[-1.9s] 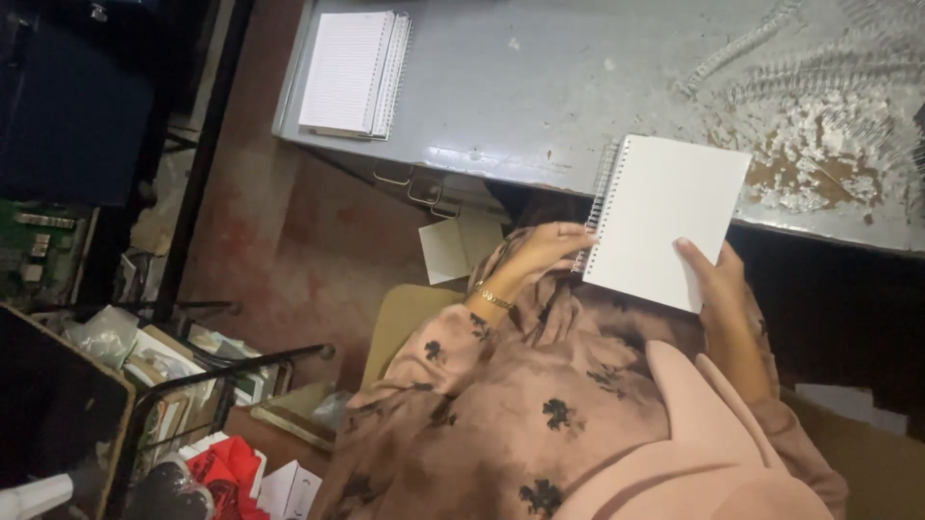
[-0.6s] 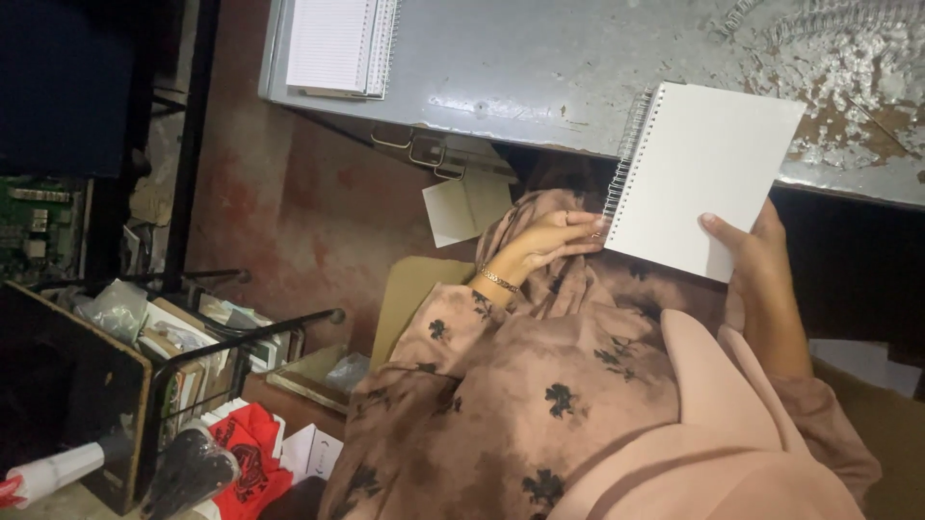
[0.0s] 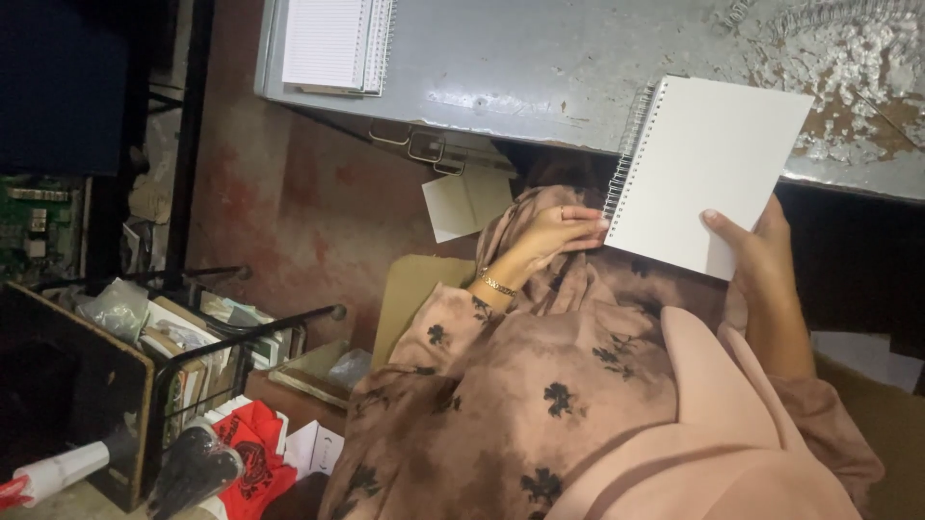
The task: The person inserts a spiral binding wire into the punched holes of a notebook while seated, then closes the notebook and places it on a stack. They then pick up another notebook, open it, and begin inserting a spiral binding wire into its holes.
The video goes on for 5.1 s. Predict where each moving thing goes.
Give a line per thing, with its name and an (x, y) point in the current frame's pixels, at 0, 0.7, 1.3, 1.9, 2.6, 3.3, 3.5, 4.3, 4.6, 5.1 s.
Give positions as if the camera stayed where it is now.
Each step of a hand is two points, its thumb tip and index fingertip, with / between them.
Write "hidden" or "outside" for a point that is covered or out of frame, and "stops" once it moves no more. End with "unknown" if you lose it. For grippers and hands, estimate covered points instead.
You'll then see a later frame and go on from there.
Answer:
white spiral-bound notebook: (704, 176) (706, 178) (708, 173) (700, 191) (688, 217) (675, 229) (687, 209) (664, 218) (655, 239) (571, 171)
left hand: (602, 225)/(601, 217) (610, 229)/(605, 222) (637, 205)/(628, 198) (638, 186)/(623, 180) (626, 167)/(626, 169) (609, 153)/(616, 169) (598, 143)/(616, 135) (568, 194)/(597, 193) (552, 172)/(589, 194) (528, 191)/(521, 163)
right hand: (709, 213)/(735, 181) (700, 227)/(747, 189) (698, 224)/(744, 181) (697, 242)/(741, 198) (688, 267)/(730, 215) (688, 272)/(720, 230) (703, 257)/(735, 225) (854, 234)/(857, 193) (749, 230)/(729, 202) (633, 206)/(645, 167)

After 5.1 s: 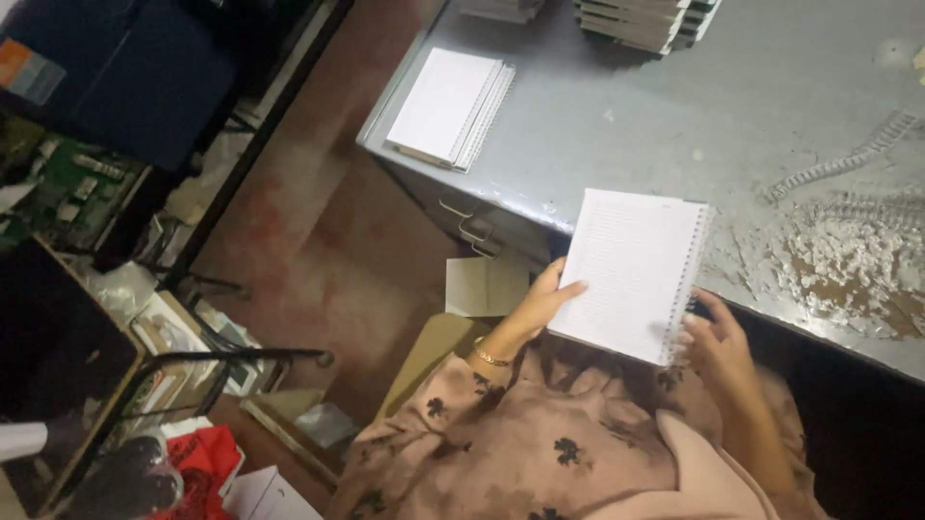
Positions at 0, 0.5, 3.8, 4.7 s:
white spiral-bound notebook: (630, 276) (596, 217) (442, 104) (442, 104)
left hand: (588, 283)/(582, 258) (511, 253)/(517, 247) unknown
right hand: (681, 320)/(694, 290) (643, 287)/(660, 256) (802, 374)/(782, 351) (717, 311)/(761, 290)

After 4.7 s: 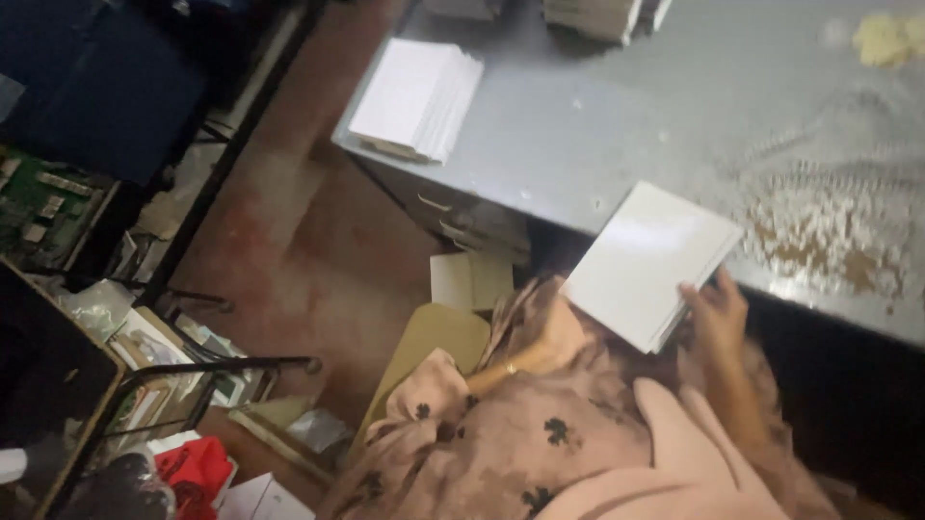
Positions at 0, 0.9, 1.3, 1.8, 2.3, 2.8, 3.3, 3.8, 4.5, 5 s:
block of punched lined pages: (653, 274) (637, 272) (652, 261) (648, 227) (651, 232) (662, 269) (609, 220) (545, 166) (546, 159) (546, 159)
white punched cover sheet: (653, 263) (670, 255) (854, 254) (777, 254) (710, 268) (733, 314) (804, 303) (845, 310) hidden hidden
white punched cover with green edge: hidden hidden hidden hidden (651, 312) (696, 338) (738, 249) (815, 252) (728, 207) (732, 216)
left hand: (585, 287)/(586, 290) (598, 251)/(611, 274) (624, 268)/(618, 254) (616, 255)/(638, 247) (623, 255)/(638, 251) (628, 271)/(630, 263) (576, 234)/(583, 224) (525, 174)/(515, 164) (651, 210)/(637, 203) (663, 199)/(655, 194)
right hand: (677, 280)/(716, 257) (666, 319)/(667, 286) (893, 349)/(889, 314) (794, 328)/(793, 310) (694, 371)/(660, 354) (704, 334)/(708, 307) (782, 319)/(787, 297) (787, 333)/(811, 303) (821, 250)/(884, 212) (780, 264)/(792, 256)

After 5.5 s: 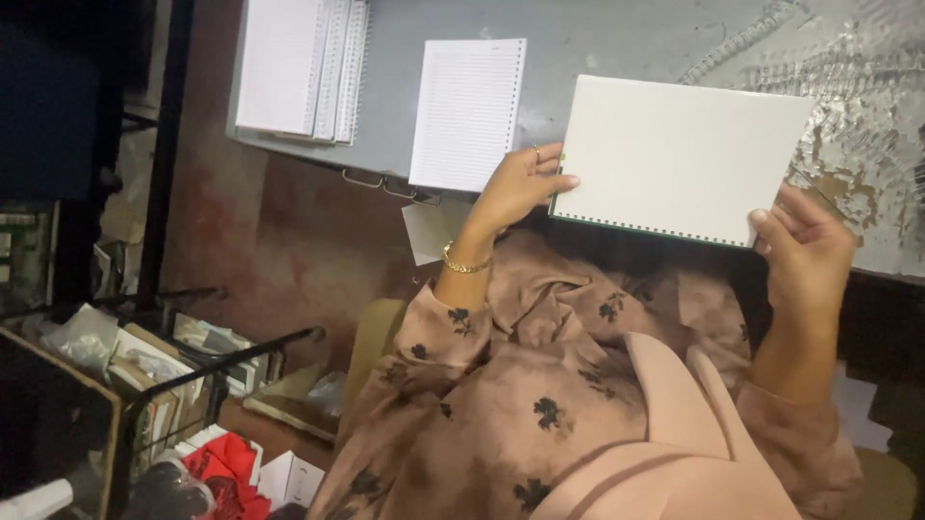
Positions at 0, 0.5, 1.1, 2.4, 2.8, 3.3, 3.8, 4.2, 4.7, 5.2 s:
white punched cover with green edge: (676, 160) (690, 183) (692, 198) (677, 166) (674, 162) (684, 154) (685, 124) (674, 146) (697, 87) (669, 142)
left hand: (579, 178)/(572, 144) (562, 217)/(557, 167) (554, 246)/(553, 187) (580, 177)/(567, 148) (592, 169)/(579, 149) (597, 165)/(585, 147) (603, 135)/(589, 118) (593, 157)/(579, 142) (613, 105)/(605, 102) (585, 152)/(573, 134)
right hand: (755, 212)/(777, 180) (788, 246)/(812, 215) (806, 259)/(828, 249) (752, 217)/(774, 194) (746, 204)/(761, 192) (750, 197)/(760, 195) (751, 162)/(763, 164) (751, 189)/(758, 190) (768, 132)/(775, 131) (737, 181)/(750, 176)

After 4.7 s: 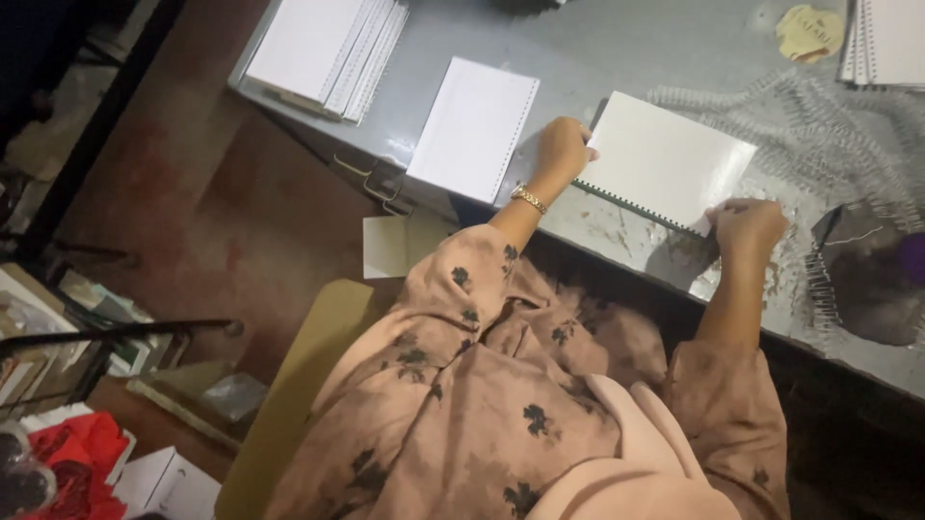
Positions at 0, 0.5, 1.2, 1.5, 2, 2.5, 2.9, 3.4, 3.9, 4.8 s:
white punched cover with green edge: (665, 162) (636, 201) (631, 199) (633, 199) (637, 196) (638, 195) (637, 197) (633, 198) (635, 198) (629, 205)
left hand: (599, 156)/(593, 153) (568, 191)/(560, 174) (568, 189)/(561, 172) (564, 194)/(559, 176) (561, 195)/(559, 173) (562, 193)/(559, 171) (563, 196)/(558, 174) (560, 198)/(555, 172) (556, 190)/(553, 167) (437, 189)/(452, 198)
right hand: (709, 213)/(715, 213) (681, 248)/(692, 246) (681, 253)/(694, 242) (677, 258)/(693, 245) (675, 257)/(690, 245) (673, 257)/(690, 246) (676, 260)/(691, 249) (671, 256)/(687, 244) (672, 262)/(689, 246) (467, 197)/(468, 175)

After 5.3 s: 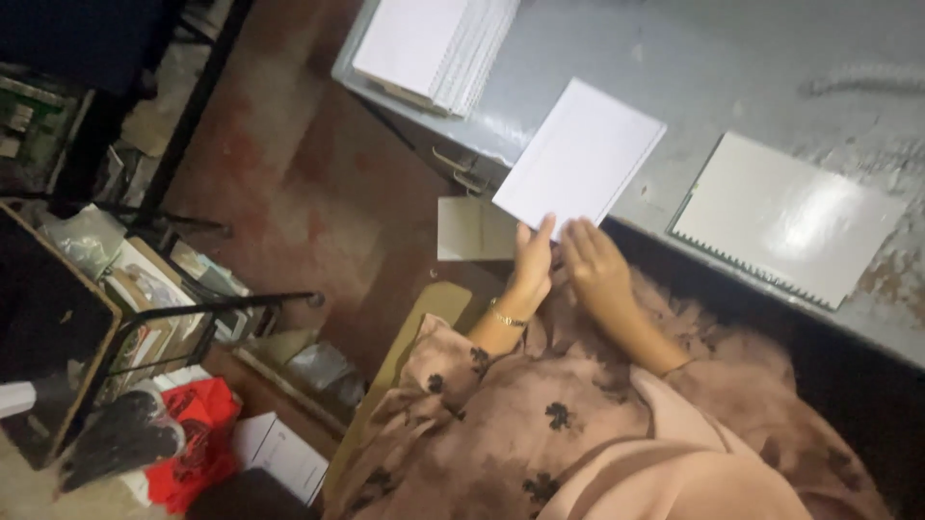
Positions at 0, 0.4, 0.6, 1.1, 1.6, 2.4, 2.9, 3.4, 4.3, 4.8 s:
block of punched lined pages: (580, 159) (598, 167) (637, 173) (667, 158) (624, 139) (671, 151) (737, 168) (814, 223) (781, 230) (781, 215)
left hand: (554, 208)/(537, 210) (523, 206)/(520, 186) (537, 200)/(539, 169) (555, 175)/(529, 178) (544, 152)/(526, 128) (557, 193)/(549, 158) (624, 200)/(612, 165) (722, 214)/(713, 189) (706, 213)/(696, 192) (709, 219)/(697, 197)
right hand: (565, 247)/(563, 230) (692, 187)/(710, 156) (720, 210)/(713, 186) (728, 203)/(735, 188) (686, 169)/(685, 156) (750, 215)/(767, 176) (818, 249)/(839, 214) (861, 292)/(864, 270) (829, 310)/(822, 312) unknown

